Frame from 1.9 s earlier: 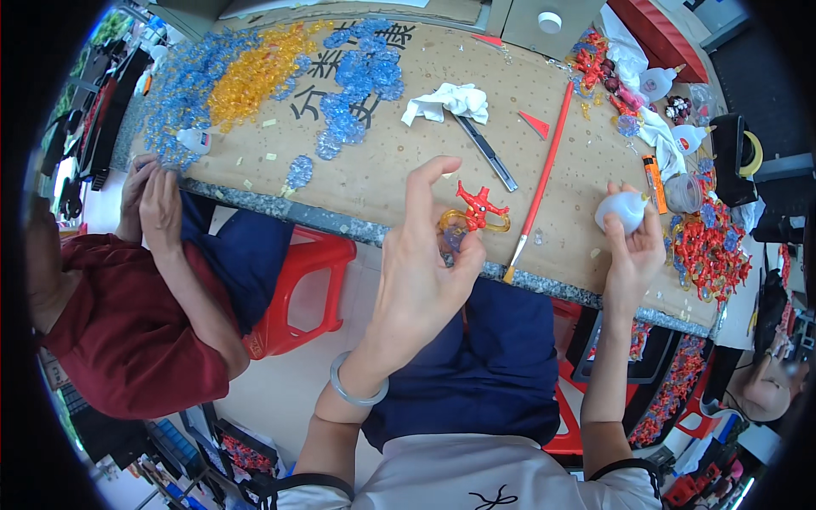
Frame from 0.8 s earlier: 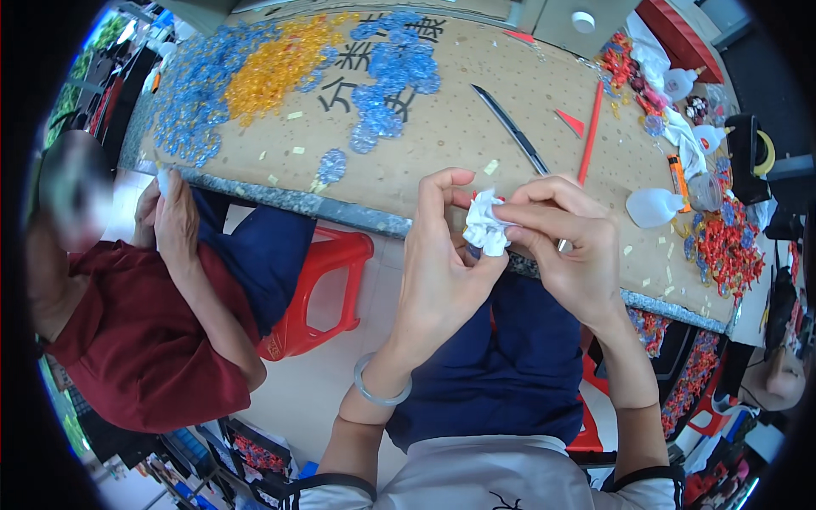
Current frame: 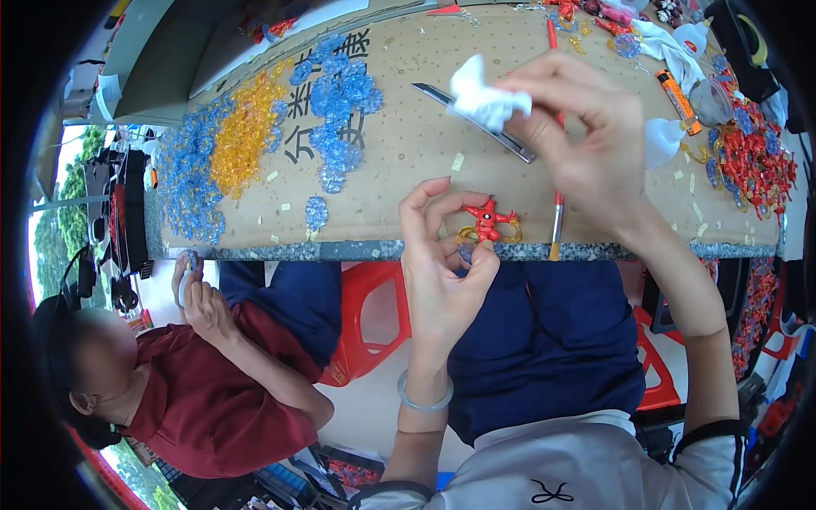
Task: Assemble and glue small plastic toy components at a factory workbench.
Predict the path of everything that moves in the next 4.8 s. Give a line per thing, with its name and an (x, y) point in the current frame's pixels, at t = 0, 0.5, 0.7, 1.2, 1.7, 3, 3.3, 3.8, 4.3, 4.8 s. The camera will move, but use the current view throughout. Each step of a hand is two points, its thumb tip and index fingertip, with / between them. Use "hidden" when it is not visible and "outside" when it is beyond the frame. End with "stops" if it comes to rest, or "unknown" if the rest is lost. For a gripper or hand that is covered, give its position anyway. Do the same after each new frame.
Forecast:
red toy figure with yellow rings and blue base: (487, 227) (488, 235) (492, 232) (493, 198) (500, 198) (503, 203) (506, 194) (492, 198) (497, 179) (493, 175)
crumpled white tissue: (485, 97) (472, 77) stops
left hand: (481, 247)/(444, 185) (486, 255)/(442, 197) (492, 245)/(440, 182) (488, 215)/(491, 202) (491, 213)/(498, 209) (480, 210)/(497, 218) (479, 203)/(498, 214) (459, 195)/(486, 214) (463, 192)/(497, 182) (490, 188)/(484, 175)
right hand: (525, 120)/(491, 101) (513, 206)/(503, 189) (506, 210)/(500, 206) (501, 173)/(506, 178) (507, 174)/(515, 180) (508, 184)/(526, 187) (509, 175)/(536, 178) (517, 170)/(504, 161) (519, 154)/(519, 152) (518, 155)/(515, 144)

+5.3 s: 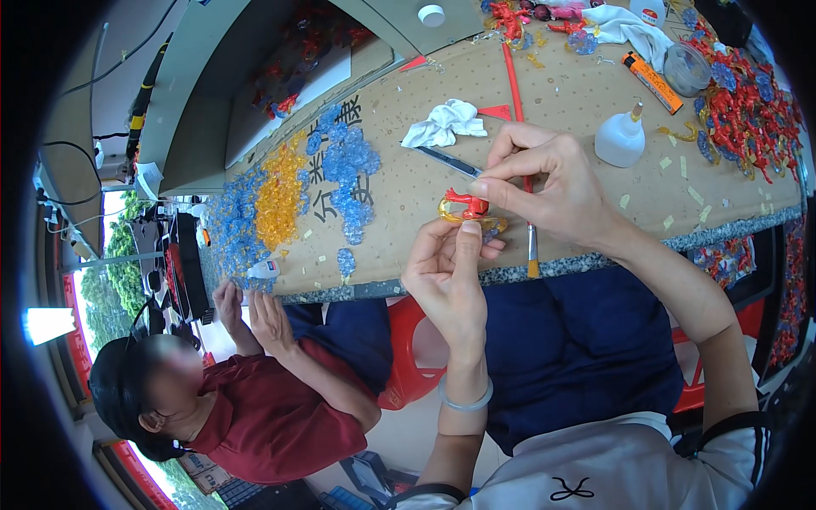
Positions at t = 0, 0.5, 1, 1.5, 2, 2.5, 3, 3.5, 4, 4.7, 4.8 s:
red toy figure with yellow rings and blue base: (471, 210) (471, 210) (469, 214) (440, 220) (453, 210) (462, 207) stops
crumpled white tissue: (445, 124) (445, 124) (445, 124) (445, 124) (445, 124) (445, 124) (445, 124) (464, 122) (481, 193) (492, 109) (459, 88)
long red-handled paintbrush: (520, 117) (520, 117) (520, 117) (526, 158) (589, 152) (598, 200) (539, 131) (522, 126) stops
left hand: (469, 222)/(467, 211) (470, 222)/(471, 217) (466, 228)/(467, 223) (442, 235)/(437, 226) (455, 226)/(450, 222) (468, 223)/(450, 217) (469, 226)/(446, 220) (471, 221)/(450, 215) stops
right hand: (482, 190)/(479, 183) (481, 190)/(480, 185) (483, 186)/(483, 175) (536, 197)/(549, 123) (544, 203)/(545, 164) (505, 217)/(506, 195) (546, 151)/(527, 115) (481, 143)/(469, 136) (505, 212)/(469, 199) (505, 142)/(490, 120) (502, 133)/(476, 111)

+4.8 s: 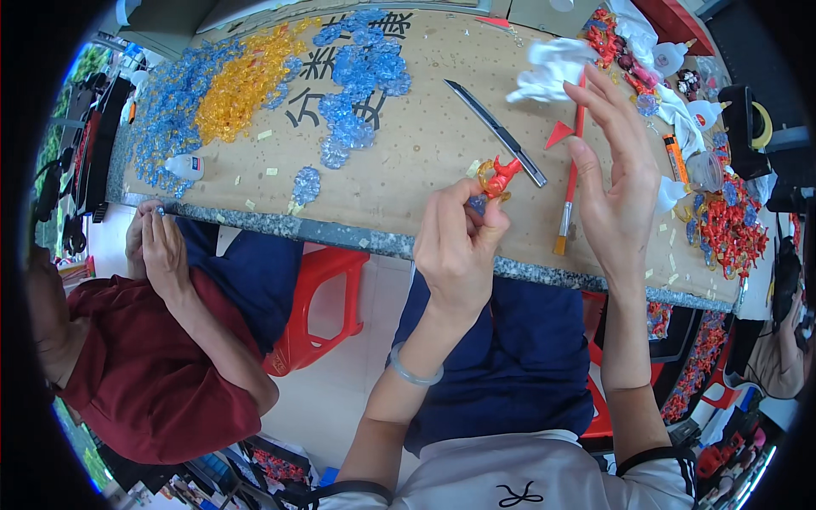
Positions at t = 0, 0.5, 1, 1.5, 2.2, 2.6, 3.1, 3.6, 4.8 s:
red toy figure with yellow rings and blue base: (493, 181) (495, 196) (493, 197) (491, 197) (494, 184) (504, 191) (503, 208) (500, 200) (486, 195)
crumpled white tissue: (551, 70) (514, 59) (514, 59) (514, 59) (514, 59) (514, 59) (514, 59) (514, 59) (523, 205)
left hand: (494, 197)/(475, 187) (492, 210)/(478, 194) (484, 212)/(477, 196) (482, 212)/(473, 198) (478, 216)/(477, 199) (492, 218)/(475, 165) (482, 224)/(484, 202) (487, 226)/(469, 203) (479, 220)/(466, 206)
right hand: (581, 134)/(581, 103) (519, 186)/(513, 171) (516, 186)/(509, 172) (516, 189)/(514, 177) (529, 176)/(521, 157) (533, 171)/(524, 149) (526, 179)/(519, 163) (530, 163)/(521, 142) (534, 221)/(528, 204)

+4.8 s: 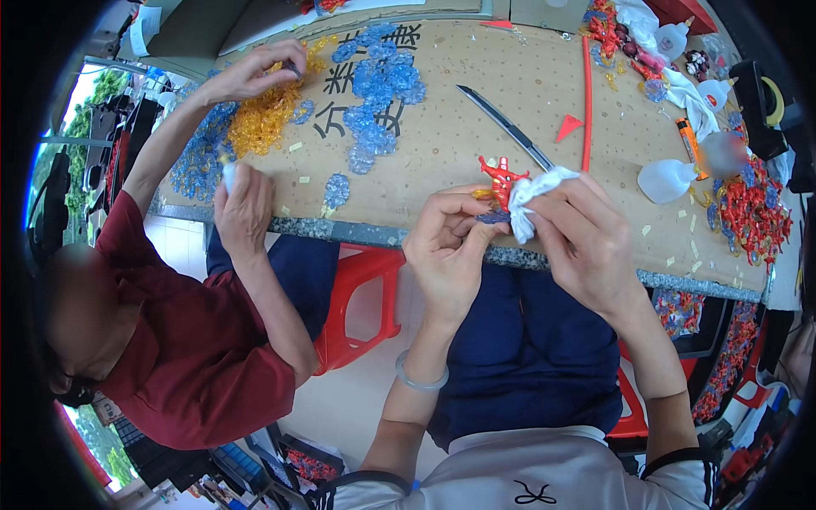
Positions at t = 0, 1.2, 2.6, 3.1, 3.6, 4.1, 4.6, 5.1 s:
red toy figure with yellow rings and blue base: (500, 191) (490, 187) (496, 190) (516, 198) (507, 183) (519, 188) stops
crumpled white tissue: (532, 198) (550, 57) stops
long red-handled paintbrush: (587, 140) (661, 199) (589, 210) (597, 191) (669, 232) (667, 197) (673, 192) (674, 190)
left hand: (495, 216)/(481, 203) (500, 218)/(473, 204) (498, 223)/(462, 195) (502, 223)/(496, 164) (513, 218)/(484, 202) (519, 218)/(507, 207) (524, 217)/(515, 210) (526, 217)/(514, 211)
right hand: (546, 213)/(537, 197) (604, 195)/(612, 173) (538, 184)/(531, 154) (551, 176)/(546, 141) (603, 218)/(588, 189) (587, 190)/(580, 186) (591, 179)/(584, 177) (588, 183)/(580, 182)

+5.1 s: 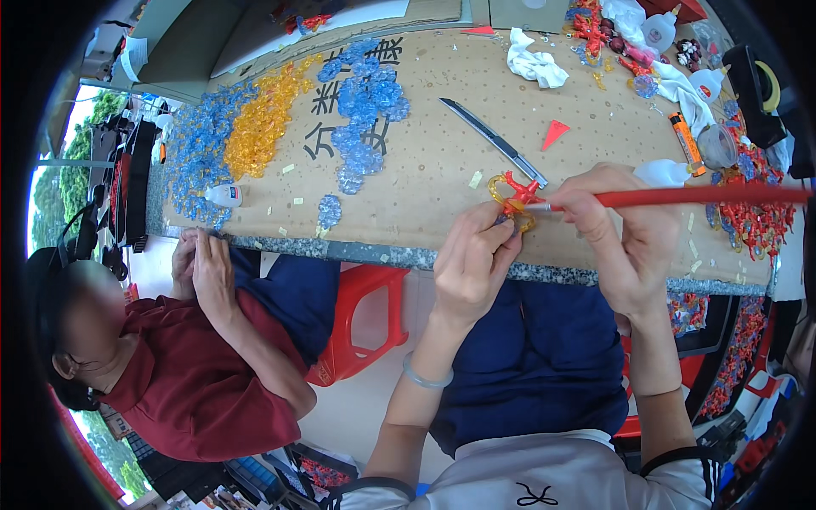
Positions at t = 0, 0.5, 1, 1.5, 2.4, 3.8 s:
red toy figure with yellow rings and blue base: (515, 198) (507, 198) (509, 199) (495, 195) (492, 197) (505, 233)
long red-handled paintbrush: (666, 195) (661, 222) (664, 226) (666, 212) (541, 164) (540, 168)
left hand: (518, 227)/(503, 223) (523, 228)/(487, 213) (526, 228)/(485, 213) (510, 219)/(466, 198) (505, 231)/(471, 214) (469, 212)/(482, 213)
right hand: (574, 194)/(567, 192) (565, 214)/(557, 207) (549, 215)/(544, 209) (595, 203)/(584, 199) (563, 190)/(556, 167) (538, 210)/(527, 198)

